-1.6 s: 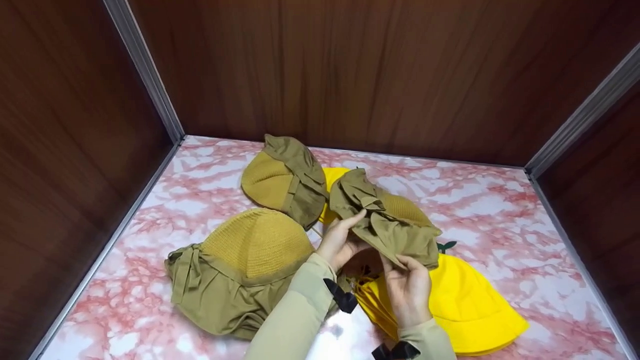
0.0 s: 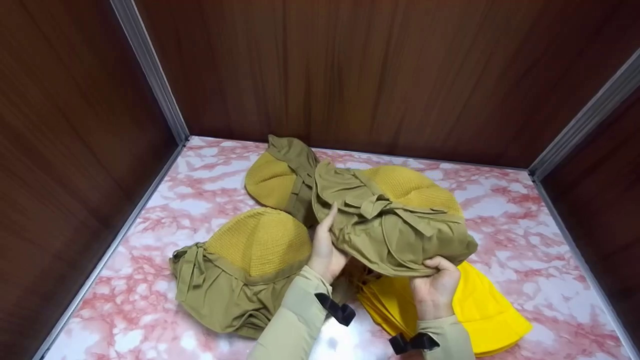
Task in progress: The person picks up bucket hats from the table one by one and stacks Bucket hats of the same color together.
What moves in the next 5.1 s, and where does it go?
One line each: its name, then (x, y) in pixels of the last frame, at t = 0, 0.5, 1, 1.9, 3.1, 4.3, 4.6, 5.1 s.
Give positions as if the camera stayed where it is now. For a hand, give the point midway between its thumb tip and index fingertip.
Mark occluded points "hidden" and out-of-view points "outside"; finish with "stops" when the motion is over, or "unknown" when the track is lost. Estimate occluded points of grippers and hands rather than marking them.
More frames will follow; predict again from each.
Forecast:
olive bucket hat with bow: (393, 218) (390, 211) (381, 209) (389, 219) (364, 241) (282, 246) (261, 258) (256, 262)
left hand: (353, 202) (358, 212) (356, 215) (332, 207) (289, 206) (174, 209) (158, 228) (165, 237)
right hand: (433, 246) (439, 242) (426, 232) unknown

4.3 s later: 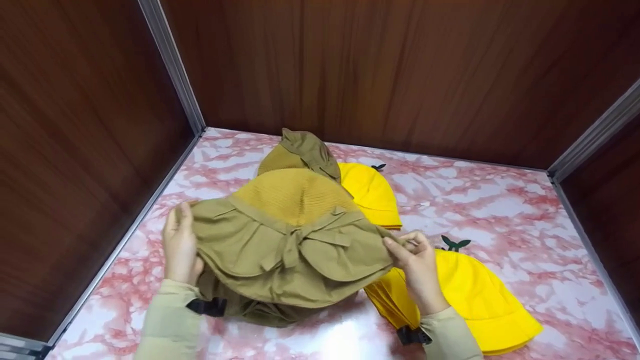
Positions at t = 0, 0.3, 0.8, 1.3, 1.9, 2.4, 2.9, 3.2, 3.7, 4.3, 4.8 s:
olive bucket hat with bow: (292, 235) (270, 246) (264, 250) stops
left hand: (190, 195) (174, 213) (181, 222) (199, 215) (286, 218) (287, 220) (290, 226) (291, 225) unknown
right hand: (396, 238) (373, 248) (361, 254) (356, 240) (314, 249) (314, 251) (314, 253) (315, 253) (332, 231) (402, 211) (404, 217)

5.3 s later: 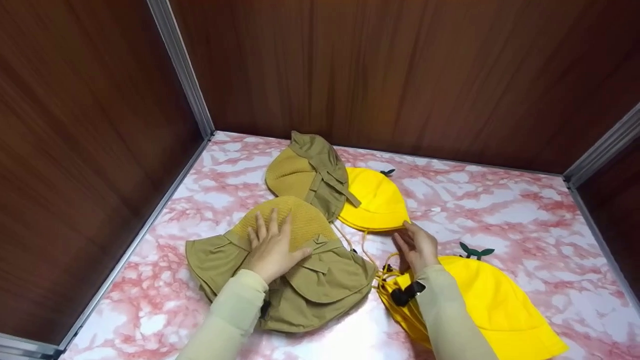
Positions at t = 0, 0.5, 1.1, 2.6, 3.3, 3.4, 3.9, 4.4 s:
yellow bucket hat with sprout: (375, 200) (378, 198) (395, 208) (423, 228) (435, 235) (435, 238) (437, 246) (462, 268)
left hand: (307, 226) (356, 228) (372, 225) (407, 239) (399, 223) (395, 220) (388, 222) (400, 225)
right hand: (410, 217) (416, 210) (441, 218) (464, 236) (472, 244) (473, 246) (482, 256) unknown

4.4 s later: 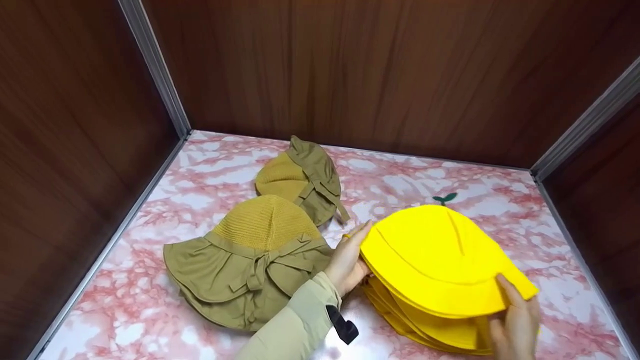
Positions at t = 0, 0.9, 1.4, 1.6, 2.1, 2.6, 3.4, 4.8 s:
yellow bucket hat with sprout: (443, 260) (463, 291) stops
left hand: (383, 221) (400, 259) (385, 262) (384, 256) (428, 282) (420, 285) (421, 278) (306, 215)

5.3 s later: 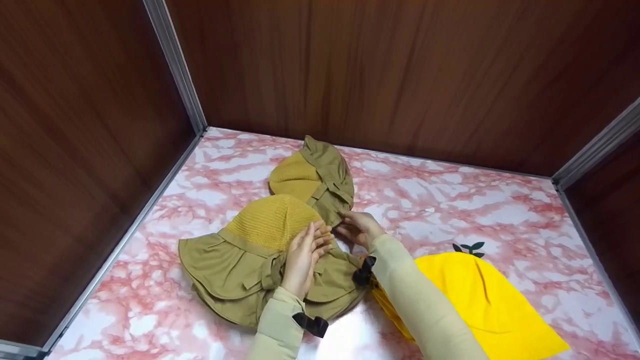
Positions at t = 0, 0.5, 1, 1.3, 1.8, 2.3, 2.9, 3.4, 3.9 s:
olive bucket hat with long ribbon: (314, 179) (328, 189) (352, 189) (360, 196) (365, 205) (367, 213) (363, 216) (371, 220) (383, 210)
left hand: (322, 219) (323, 220) (326, 219) (335, 220) (352, 219) (354, 220) (349, 213) (339, 219) (349, 215)
right hand: (345, 210) (365, 217) (380, 211) (377, 215) (378, 222) (369, 237) (392, 222) (407, 219) (405, 221)

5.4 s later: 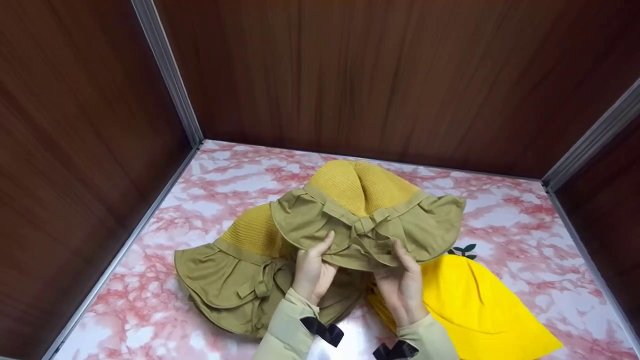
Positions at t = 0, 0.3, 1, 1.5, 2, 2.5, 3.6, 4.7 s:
olive bucket hat with long ribbon: (365, 213) (361, 216) (354, 217) (349, 219) (336, 220) (318, 233) (277, 260) (275, 267)
left hand: (336, 222) (330, 224) (327, 224) (328, 226) (310, 230) (248, 224) (189, 232) (205, 226)
right hand: (399, 235) (415, 228) (412, 225) (403, 230) (417, 228) (400, 234) (367, 255) (358, 260)

